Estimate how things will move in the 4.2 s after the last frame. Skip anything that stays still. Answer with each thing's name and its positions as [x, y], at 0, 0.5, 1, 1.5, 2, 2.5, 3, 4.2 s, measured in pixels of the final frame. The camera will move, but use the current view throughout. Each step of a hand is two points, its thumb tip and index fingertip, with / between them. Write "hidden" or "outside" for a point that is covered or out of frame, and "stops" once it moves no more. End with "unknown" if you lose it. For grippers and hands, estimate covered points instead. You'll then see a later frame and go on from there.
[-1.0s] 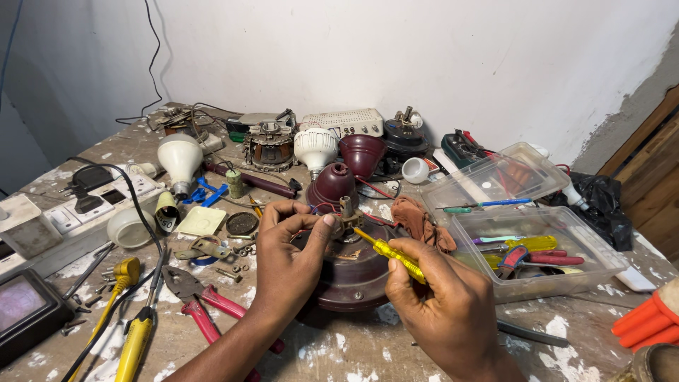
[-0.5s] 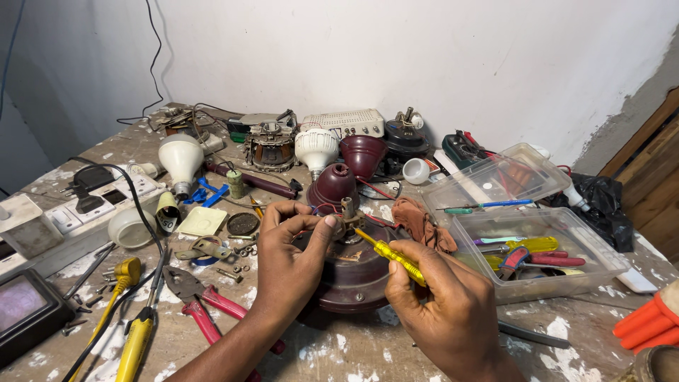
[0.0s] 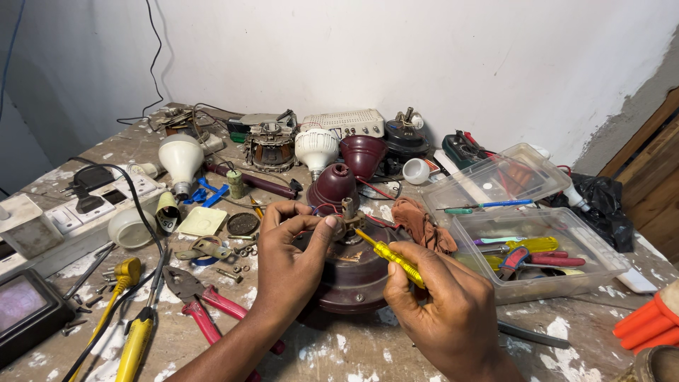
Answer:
yellow screwdriver: [392, 258] [390, 258] [386, 262] [380, 258] [378, 264] [370, 248] [386, 260] [386, 258]
right hand: [390, 266]/[396, 246] [390, 266]/[396, 247] [382, 273]/[391, 249] [382, 278]/[383, 251] [365, 278]/[379, 258] [364, 281]/[372, 253] [366, 274]/[391, 240] [379, 269]/[394, 241]

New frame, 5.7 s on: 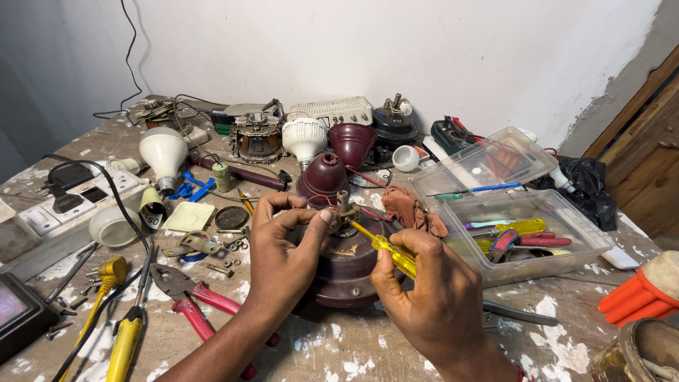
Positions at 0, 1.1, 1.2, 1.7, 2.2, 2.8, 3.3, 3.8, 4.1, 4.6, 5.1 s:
yellow screwdriver: [388, 249] [377, 257] [379, 253] [375, 254] [378, 252] [375, 250] [382, 242] [367, 235] [363, 229] [378, 228] [371, 235]
left hand: [327, 217]/[322, 218] [330, 219]/[323, 219] [329, 218]/[323, 219] [321, 215]/[317, 216] [322, 216]/[317, 215] [329, 215]/[322, 214] [330, 208]/[327, 209] [316, 199]/[313, 207] [308, 201]/[307, 207] [320, 204]/[317, 208] [316, 201]/[313, 206]
right hand: [379, 255]/[403, 237] [361, 265]/[380, 253] [368, 258]/[388, 248] [366, 269]/[385, 248] [372, 254]/[388, 245] [369, 266]/[380, 253] [371, 243]/[395, 222] [357, 241]/[371, 222] [353, 240]/[368, 215] [368, 225]/[387, 207] [366, 247]/[382, 213]

